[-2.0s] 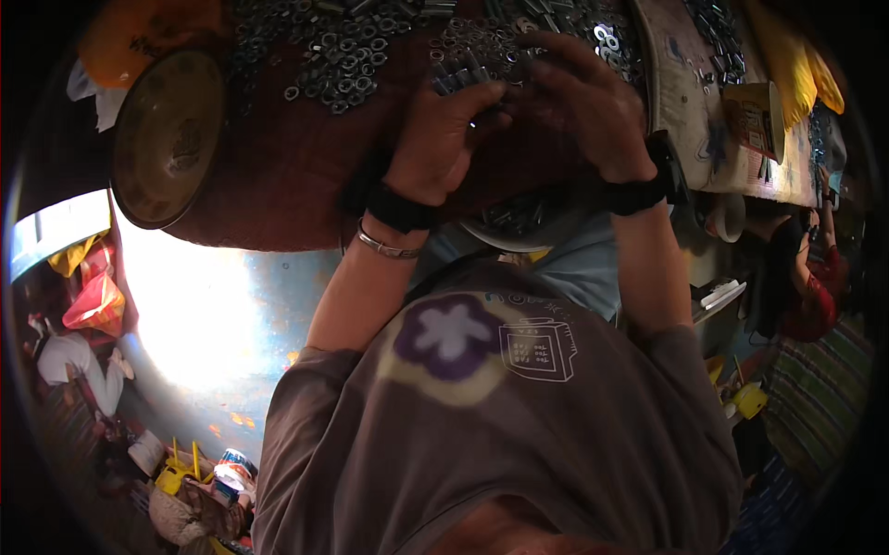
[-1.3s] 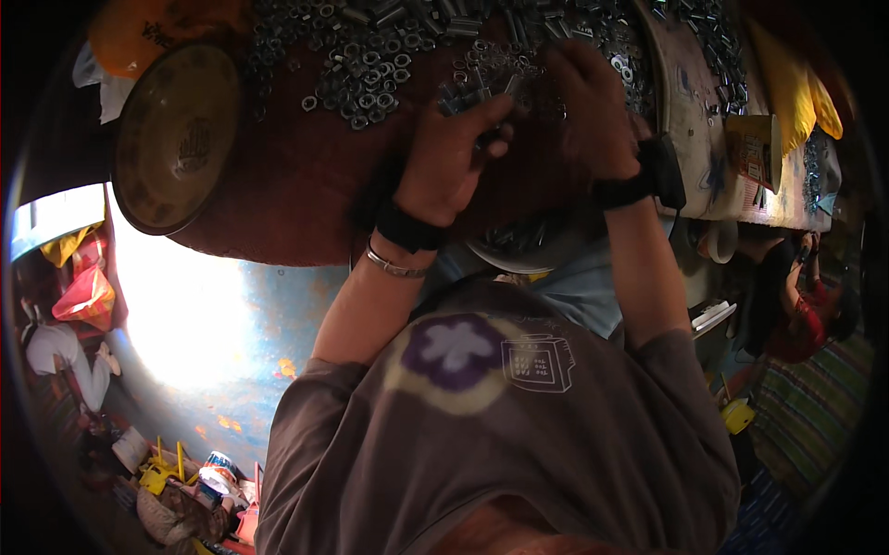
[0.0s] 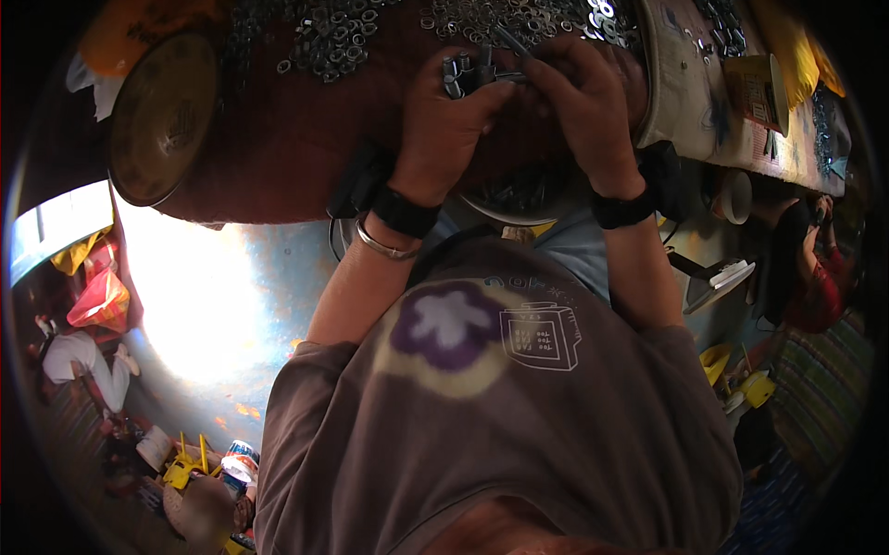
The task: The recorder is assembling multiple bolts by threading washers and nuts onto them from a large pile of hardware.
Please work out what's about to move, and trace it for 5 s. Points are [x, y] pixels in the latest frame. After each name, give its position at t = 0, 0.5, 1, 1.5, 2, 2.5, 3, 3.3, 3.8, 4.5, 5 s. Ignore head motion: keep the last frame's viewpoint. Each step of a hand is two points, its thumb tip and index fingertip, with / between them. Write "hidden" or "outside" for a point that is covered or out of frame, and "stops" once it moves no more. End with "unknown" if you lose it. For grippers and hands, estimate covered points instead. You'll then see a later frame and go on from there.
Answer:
bunch of silver sleeve bolts: [467, 74] [488, 116] [498, 142] [504, 152] [466, 136] [477, 136] [480, 136] [491, 146] [490, 141] [465, 112] [460, 112]
silver bolt: [513, 42] [541, 91] [558, 131] [565, 179] [551, 157] [527, 162] [519, 158] [524, 148] [513, 130] [488, 99] [485, 103]
left hand: [512, 86]/[498, 70] [535, 135]/[522, 116] [531, 156]/[524, 136] [526, 182]/[521, 161] [511, 152]/[510, 148] [511, 143]/[512, 138] [499, 137]/[509, 139] [512, 150]/[522, 151] [519, 151]/[522, 146] [499, 126]/[485, 110] [494, 126]/[477, 110]
right hand: [529, 68]/[529, 59] [563, 117]/[551, 109] [575, 158]/[577, 152] [599, 183]/[596, 174] [583, 163]/[572, 159] [556, 169]/[544, 170] [516, 190]/[538, 176] [523, 175]/[545, 160] [547, 133]/[546, 117] [556, 51]/[556, 40] [586, 62]/[580, 39]

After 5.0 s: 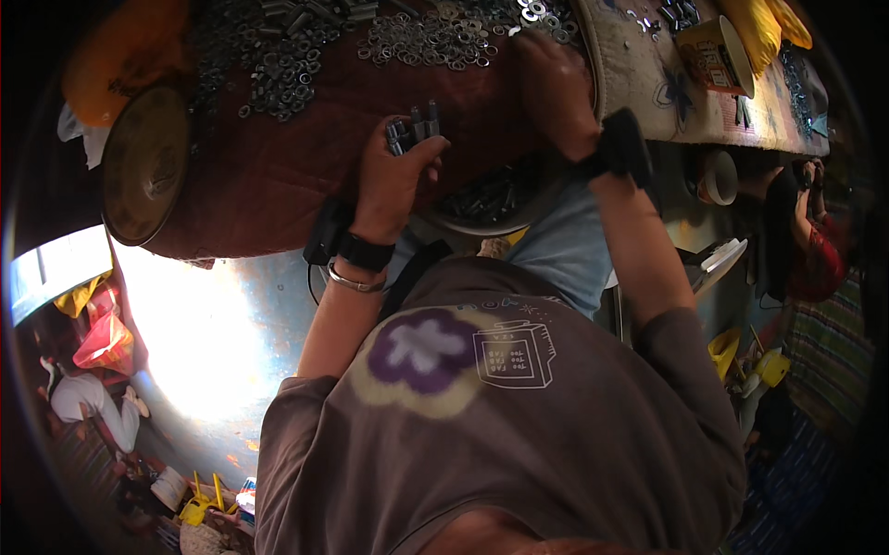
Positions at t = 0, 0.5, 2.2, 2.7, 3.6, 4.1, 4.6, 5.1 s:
bunch of silver sleeve bolts: [410, 132] [417, 133] [424, 138] [423, 133] [387, 138] [363, 137] [369, 139] [372, 137]
silver bolt: [432, 119] [444, 121] [454, 129] [453, 124] [415, 127] [389, 121] [394, 122] [397, 121]
left hand: [443, 140]/[426, 128] [444, 143]/[431, 133] [456, 154]/[435, 137] [454, 149]/[437, 141] [420, 147]/[403, 137] [394, 140]/[379, 141] [399, 143]/[382, 139] [401, 144]/[384, 134]
right hand: [528, 62]/[518, 41] [520, 61]/[532, 49] [491, 76]/[493, 69] [487, 61]/[497, 49] [423, 120]/[424, 117] [376, 25]/[378, 16] [352, 38]/[346, 26] [369, 44]/[358, 34]

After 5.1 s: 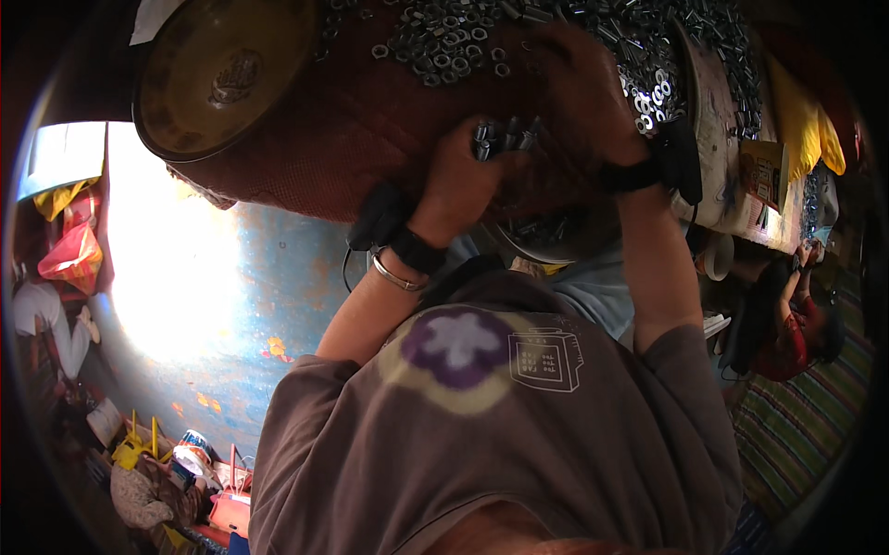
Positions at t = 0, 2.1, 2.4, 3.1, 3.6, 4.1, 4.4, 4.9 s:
bunch of silver sleeve bolts: [497, 139] [540, 204] [546, 204] [548, 208] [550, 210] [550, 211] [528, 192] [527, 187]
silver bolt: [529, 136] [564, 218] [575, 211] [576, 222] [574, 223] [576, 219] [558, 198] hidden
left hand: [526, 160]/[509, 141] [552, 227]/[548, 213] [559, 228]/[553, 214] [559, 233]/[555, 218] [562, 232]/[555, 219] [561, 233]/[554, 220] [548, 218]/[538, 203] [551, 202]/[544, 194]
right hand: [539, 51]/[527, 34] [586, 206]/[585, 200] [590, 203]/[582, 199] [597, 215]/[593, 205] [599, 215]/[590, 216] [589, 211]/[581, 203] [607, 302]/[597, 244] [622, 186]/[627, 167]

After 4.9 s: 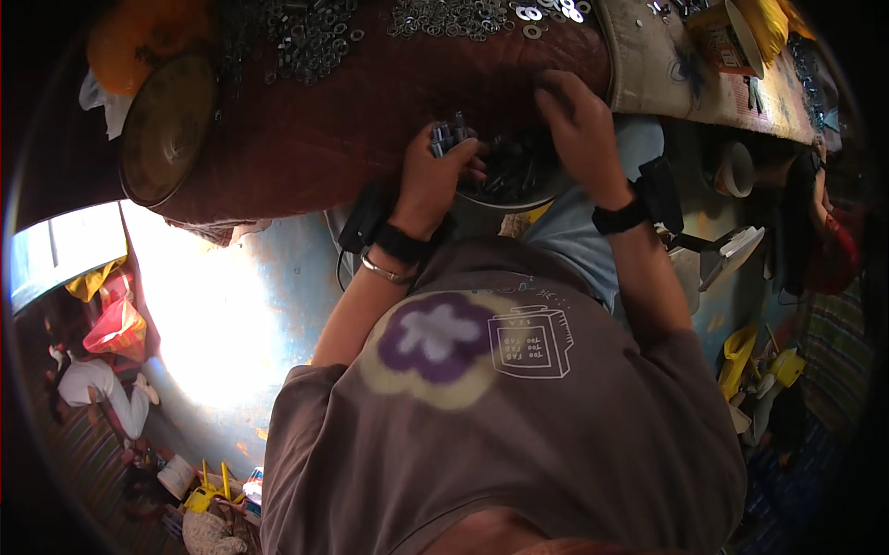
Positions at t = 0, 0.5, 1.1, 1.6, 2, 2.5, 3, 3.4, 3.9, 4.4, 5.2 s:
bunch of silver sleeve bolts: [449, 136] [445, 134] [459, 139] [445, 133] [436, 127] [422, 131] [370, 123] [372, 120] [404, 129] [430, 134] [445, 133]
silver bolt: hidden hidden hidden [468, 123] [462, 115] [442, 127] [390, 103] [394, 102] [422, 121] [456, 122] [497, 140]
left hand: [476, 141]/[472, 138] [471, 136]/[471, 133] [484, 150]/[480, 144] [476, 142]/[467, 139] [467, 132]/[464, 133] [453, 137]/[445, 129] [397, 118]/[387, 116] [402, 118]/[392, 112] [426, 135]/[417, 128] [446, 144]/[443, 135] [468, 135]/[469, 127]
right hand: [539, 96]/[541, 77] [531, 37]/[545, 27] [485, 132]/[481, 121] [524, 36]/[529, 33] [518, 29]/[524, 20] [453, 117]/[457, 105] [381, 40]/[377, 23] [401, 66]/[397, 49] [435, 109]/[436, 95] [462, 117]/[471, 104] [558, 64]/[560, 51]

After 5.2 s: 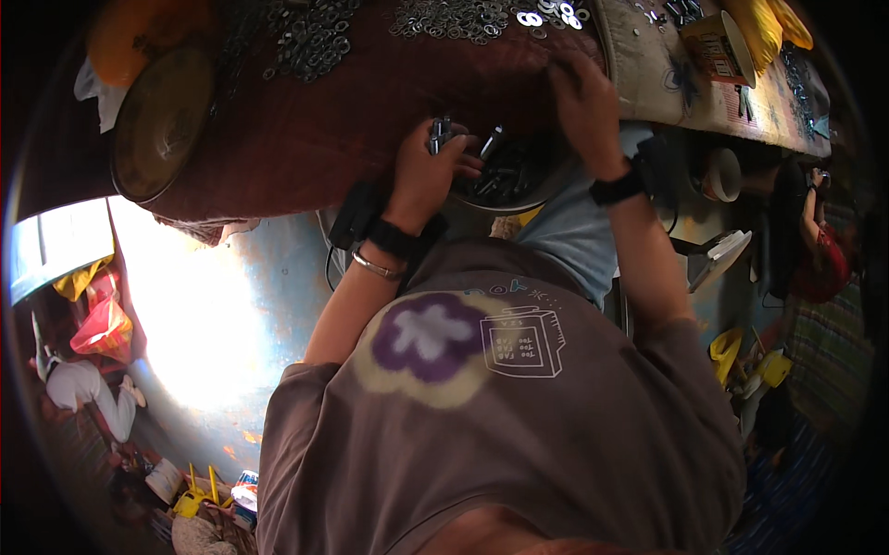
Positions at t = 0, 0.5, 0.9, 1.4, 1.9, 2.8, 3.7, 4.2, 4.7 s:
bunch of silver sleeve bolts: [439, 135] [445, 135] [448, 137] [425, 135] [414, 134] [399, 132] [361, 123] [396, 126] [414, 124]
silver bolt: hidden hidden hidden [454, 122] [441, 118] [419, 125] [385, 102] [412, 116] [441, 113]
left hand: [462, 138]/[462, 130] [468, 139]/[467, 138] [473, 146]/[470, 136] [457, 139]/[450, 135] [443, 135]/[441, 131] [426, 133]/[420, 124] [391, 119]/[387, 111] [415, 132]/[407, 123] [439, 134]/[432, 123]
right hand: [554, 69]/[556, 56] [533, 40]/[546, 37] [469, 132]/[468, 122] [484, 64]/[493, 57] [514, 55]/[516, 42] [426, 113]/[430, 105] [397, 81]/[394, 66] [417, 101]/[425, 88] [447, 76]/[435, 54]

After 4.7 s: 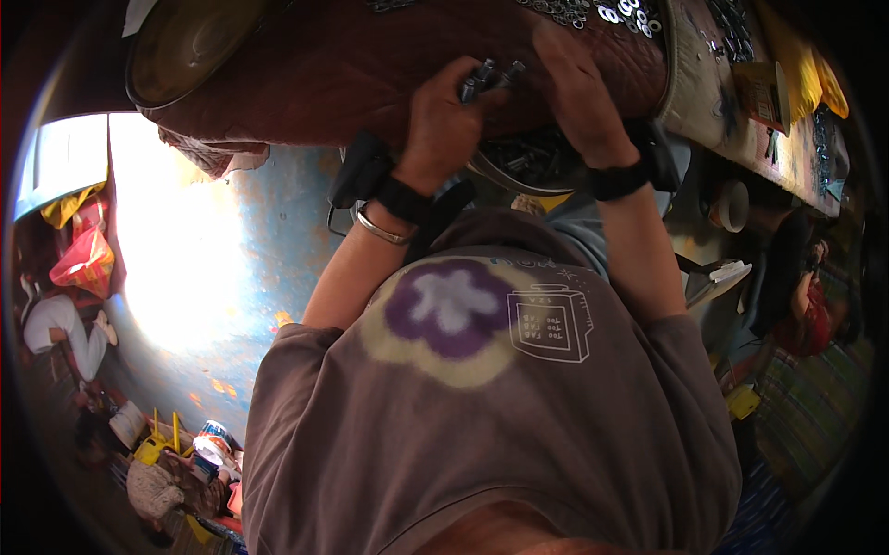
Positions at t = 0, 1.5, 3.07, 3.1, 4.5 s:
bunch of silver sleeve bolts: [478, 80] [509, 86] [449, 59] stops
left hand: [503, 96]/[497, 84] [536, 99]/[531, 100] [475, 67]/[463, 56] [473, 67]/[461, 55] [468, 65]/[458, 54]
right hand: [532, 42]/[518, 18] [591, 46]/[587, 32] [501, 1]/outside [499, 1]/outside [469, 10]/[474, 1]

